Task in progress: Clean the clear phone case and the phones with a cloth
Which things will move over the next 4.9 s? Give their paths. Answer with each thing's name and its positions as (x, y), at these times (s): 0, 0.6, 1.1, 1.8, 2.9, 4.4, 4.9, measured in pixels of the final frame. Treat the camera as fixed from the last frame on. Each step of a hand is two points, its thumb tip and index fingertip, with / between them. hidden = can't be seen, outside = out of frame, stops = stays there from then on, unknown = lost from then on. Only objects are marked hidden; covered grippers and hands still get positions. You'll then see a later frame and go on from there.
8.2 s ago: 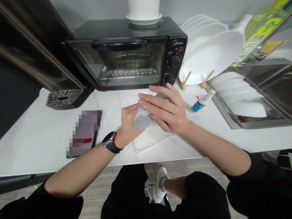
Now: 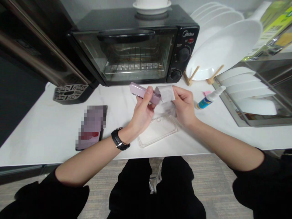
pink smartphone with black screen: (146, 94) (159, 109) (157, 109) (148, 99) (151, 99) (149, 100) (160, 113)
light grey cleaning cloth: (167, 99) (180, 84) (161, 88) (149, 109) (145, 115) (151, 103) (162, 85)
left hand: (150, 84)/(154, 86) (155, 94)/(165, 96) (152, 95)/(159, 96) (139, 83)/(154, 87) (141, 87)/(156, 83) (136, 85)/(150, 77) (156, 94)/(168, 94)
right hand: (168, 87)/(160, 98) (191, 75)/(183, 81) (162, 89)/(157, 86) (154, 114)/(152, 116) (150, 122)/(149, 122) (157, 108)/(153, 110) (164, 95)/(159, 92)

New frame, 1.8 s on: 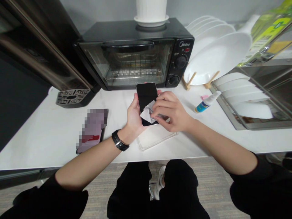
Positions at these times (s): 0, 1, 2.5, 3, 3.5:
pink smartphone with black screen: (148, 103) (150, 103) (148, 104) (159, 116) (149, 103)
light grey cleaning cloth: (149, 113) (145, 119) (151, 106) (161, 90) (147, 119)
left hand: (139, 88)/(154, 92) (141, 91)/(155, 88) (136, 90)/(150, 83) (155, 98)/(167, 98) (137, 92)/(150, 83)
right hand: (153, 117)/(152, 119) (149, 125)/(148, 125) (156, 112)/(153, 114) (163, 99)/(158, 97) (152, 124)/(150, 126)

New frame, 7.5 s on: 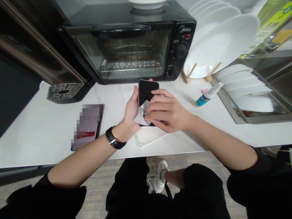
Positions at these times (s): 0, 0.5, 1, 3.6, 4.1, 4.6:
pink smartphone with black screen: (149, 102) (151, 105) (154, 109) (140, 95) (152, 104) hidden
light grey cleaning cloth: (143, 114) (157, 86) (145, 102) (143, 112) (156, 86) (142, 107)
left hand: (137, 87)/(152, 80) (144, 87)/(157, 83) (146, 90)/(159, 87) (127, 82)/(142, 71) (144, 85)/(157, 79) unknown
right hand: (148, 120)/(146, 122) (160, 91)/(156, 93) (151, 107)/(148, 108) (149, 117)/(146, 119) (160, 92)/(156, 93) (148, 112)/(142, 112)

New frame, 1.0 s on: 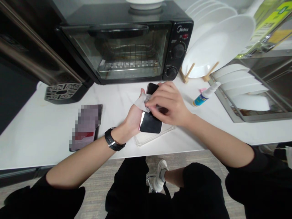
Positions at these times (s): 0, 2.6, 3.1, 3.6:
pink smartphone with black screen: (152, 109) (139, 95) (151, 104) hidden
light grey cleaning cloth: (144, 102) (142, 112) (154, 86) (141, 107)
left hand: (145, 89)/(158, 87) (126, 82)/(140, 71) (143, 85)/(155, 79) unknown
right hand: (149, 107)/(146, 108) (148, 117)/(145, 119) (159, 92)/(155, 93) (147, 112)/(141, 112)

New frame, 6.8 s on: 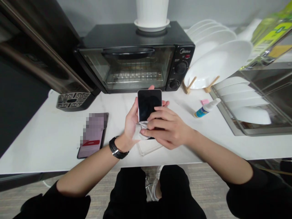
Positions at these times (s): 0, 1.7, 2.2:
pink smartphone with black screen: (150, 112) hidden (141, 106)
light grey cleaning cloth: (141, 131) (159, 98) (159, 106)
right hand: (152, 136)/(142, 136) (162, 103)/(155, 100) (161, 99)/(157, 92)

